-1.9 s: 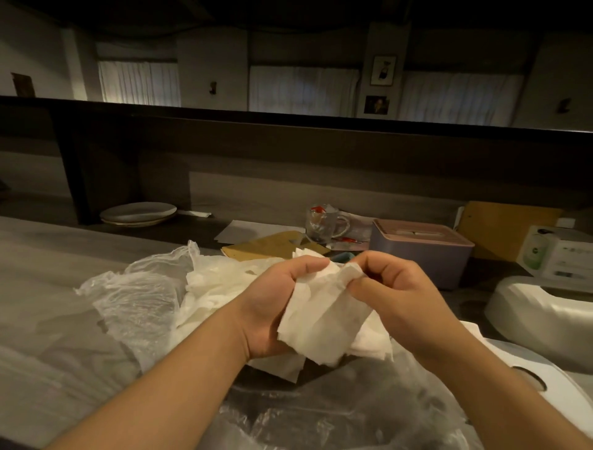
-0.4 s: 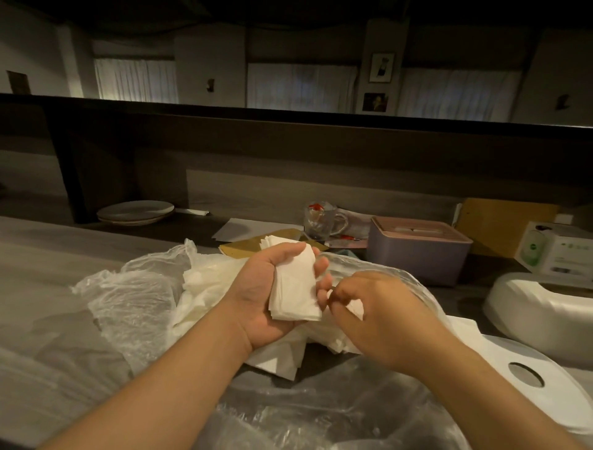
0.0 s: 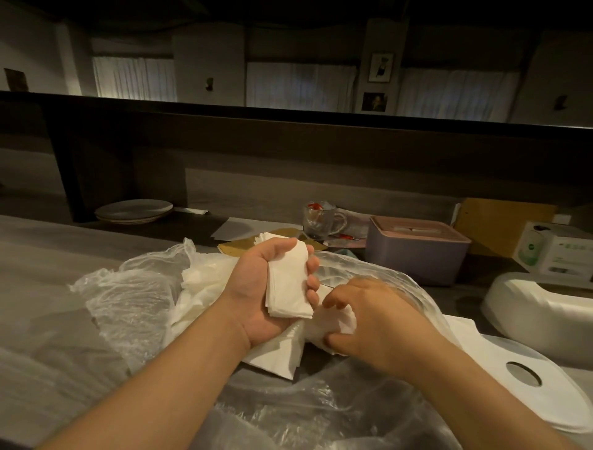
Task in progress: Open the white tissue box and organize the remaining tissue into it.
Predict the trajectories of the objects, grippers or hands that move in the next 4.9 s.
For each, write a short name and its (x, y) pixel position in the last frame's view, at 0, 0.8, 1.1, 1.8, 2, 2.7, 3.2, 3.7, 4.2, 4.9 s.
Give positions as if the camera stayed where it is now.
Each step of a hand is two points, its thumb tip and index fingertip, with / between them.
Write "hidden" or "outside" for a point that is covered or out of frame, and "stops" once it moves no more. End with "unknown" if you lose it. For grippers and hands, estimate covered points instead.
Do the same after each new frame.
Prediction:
stack of folded white tissues: (287, 278) (286, 277) (285, 275) (291, 295) (294, 307) (297, 296) (300, 300) (295, 296) (306, 300) (287, 262)
white tissue sheet: (332, 323) (329, 317) (331, 319) (323, 302) (327, 312) (333, 312) (331, 311) (330, 302) (344, 315) (314, 277)
left hand: (303, 247)/(321, 251) (301, 245)/(320, 249) (298, 243)/(317, 249) (320, 260)/(347, 278) (330, 259)/(363, 284) (315, 247)/(347, 268) (324, 250)/(341, 264) (317, 249)/(348, 261) (312, 240)/(353, 270) (297, 231)/(309, 246)
right hand: (319, 337)/(316, 299) (321, 311)/(309, 288) (329, 287)/(317, 277) (336, 276)/(326, 255) (331, 270)/(330, 256) (337, 261)/(332, 269) (332, 263)/(338, 261) (340, 259)/(338, 249) (337, 268)/(327, 271) (352, 254)/(320, 273)

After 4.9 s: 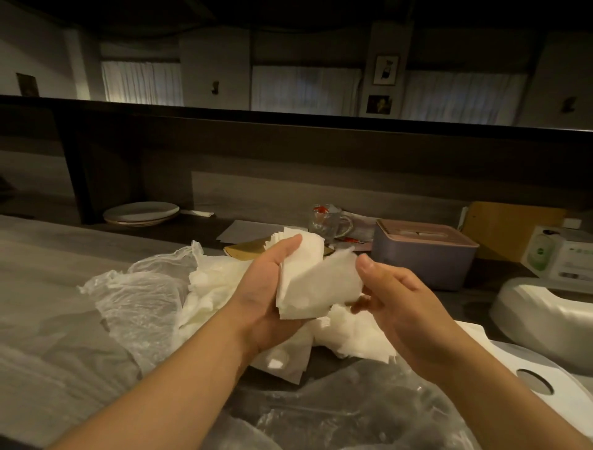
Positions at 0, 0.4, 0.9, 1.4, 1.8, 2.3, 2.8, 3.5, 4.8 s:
stack of folded white tissues: (296, 267) (298, 275) (300, 281) (320, 309) (324, 317) (324, 316) (315, 299) (310, 294) (298, 285)
white tissue sheet: (324, 283) (296, 326) (314, 323) (343, 297) hidden hidden hidden hidden hidden
left hand: (307, 236)/(318, 251) (295, 236)/(315, 252) (306, 241)/(322, 262) (336, 260)/(368, 282) (361, 315)/(374, 298) (358, 305)/(377, 292) (338, 262)/(368, 281) (319, 242)/(354, 267) (307, 245)/(328, 260)
right hand: (365, 261)/(331, 280) (320, 317)/(320, 301) (302, 332)/(300, 284) (339, 268)/(339, 265) (343, 262)/(340, 260) (345, 268)/(333, 258) (316, 310)/(323, 281) (312, 313)/(308, 297) (343, 329)/(326, 311)

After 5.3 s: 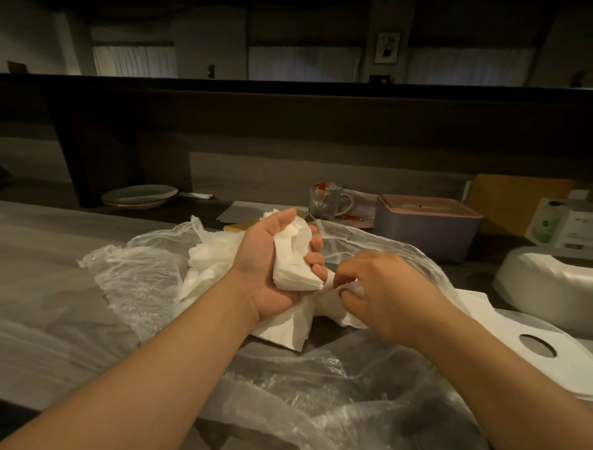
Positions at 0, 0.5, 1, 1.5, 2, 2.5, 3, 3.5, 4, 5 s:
stack of folded white tissues: (293, 254) (282, 246) (287, 250) (283, 249) (279, 244) (282, 247) (284, 247) (300, 250) (315, 281) (293, 258)
white tissue sheet: hidden hidden hidden (328, 308) (351, 292) (348, 324) (356, 318) (335, 273) (335, 281) hidden
left hand: (303, 216)/(324, 231) (289, 206)/(308, 220) (296, 210)/(315, 224) (287, 207)/(310, 222) (278, 203)/(301, 214) (281, 204)/(304, 215) (291, 208)/(310, 219) (327, 225)/(353, 236) (336, 210)/(370, 243) (309, 226)/(324, 234)
right hand: (338, 285)/(329, 286) (333, 280)/(344, 304) (315, 303)/(306, 290) (308, 297)/(295, 292) (350, 258)/(352, 246) (322, 277)/(327, 266) (330, 286)/(328, 281) (344, 236)/(337, 233) (330, 237)/(333, 228) (336, 333)/(325, 296)

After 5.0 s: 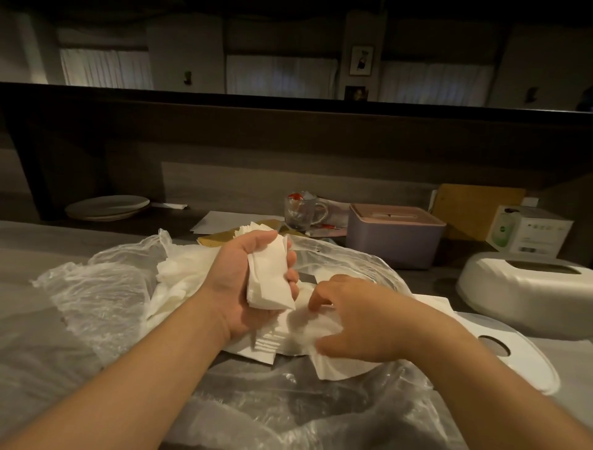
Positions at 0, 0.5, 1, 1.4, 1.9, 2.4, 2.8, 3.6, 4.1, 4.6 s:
stack of folded white tissues: (268, 271) (270, 272) (278, 273) (290, 290) (287, 278) (270, 267) (270, 266) (274, 268) (272, 269) (282, 287)
white tissue sheet: (310, 329) (311, 315) (326, 299) (313, 289) hidden hidden hidden hidden hidden hidden
white tissue sheet: hidden hidden hidden hidden hidden (299, 333) (309, 320) (306, 321) (325, 300) (312, 289)
left hand: (283, 238)/(298, 246) (285, 239)/(299, 246) (304, 243)/(328, 251) (293, 222)/(342, 260) (308, 249)/(326, 249) (282, 239)/(299, 243) (284, 240)/(299, 243) (287, 242)/(301, 247) (285, 243)/(293, 244) (308, 241)/(340, 257)
right hand: (311, 344)/(300, 307) (321, 291)/(307, 294) (323, 256)/(316, 258) (317, 251)/(314, 239) (296, 270)/(309, 208) (298, 364)/(291, 308) (306, 339)/(306, 285) (302, 323)/(334, 309) (323, 278)/(315, 281) (318, 257)/(315, 237)

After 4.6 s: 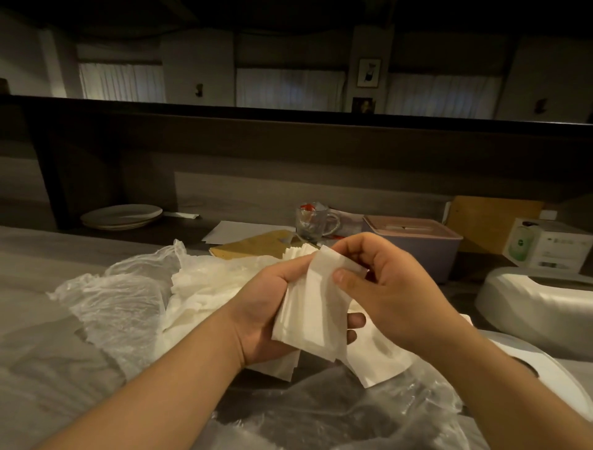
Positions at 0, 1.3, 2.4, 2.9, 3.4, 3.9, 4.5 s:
stack of folded white tissues: (296, 302) (289, 286) (276, 272) stops
white tissue sheet: (378, 357) (342, 330) (313, 364) (314, 391) (309, 392) (336, 319) (317, 400)
left hand: (323, 254)/(355, 272) (305, 270)/(315, 262) (291, 251)/(306, 244) (294, 253)/(305, 246) (296, 255)/(307, 246) (293, 250)/(293, 243) (293, 253)/(304, 245)
right hand: (332, 272)/(329, 251) (357, 337)/(346, 331) (311, 327)/(312, 309) (321, 381)/(317, 343) (317, 366)/(311, 349) (339, 288)/(334, 283) (307, 327)/(309, 337)

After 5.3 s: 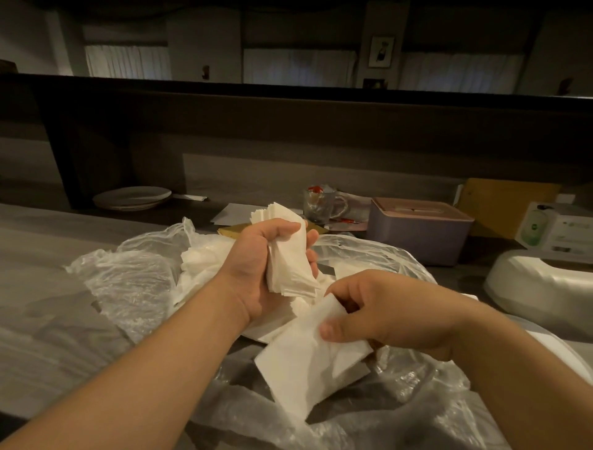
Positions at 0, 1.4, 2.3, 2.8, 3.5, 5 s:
stack of folded white tissues: (288, 253) (297, 269) (309, 270) (291, 253) (291, 254) (310, 296)
white tissue sheet: (310, 357) (325, 302) hidden hidden hidden hidden
white tissue sheet: hidden hidden hidden (343, 300) (345, 304) (336, 269)
left hand: (303, 231)/(314, 227) (324, 244)/(348, 255) (332, 241)/(350, 247) (304, 239)/(314, 237) (305, 239)/(313, 238) (330, 298)/(359, 272)
right hand: (317, 330)/(314, 327) (329, 261)/(321, 257) (303, 275)/(310, 252) (334, 302)/(334, 276) (374, 303)/(346, 290) (316, 279)/(318, 219)

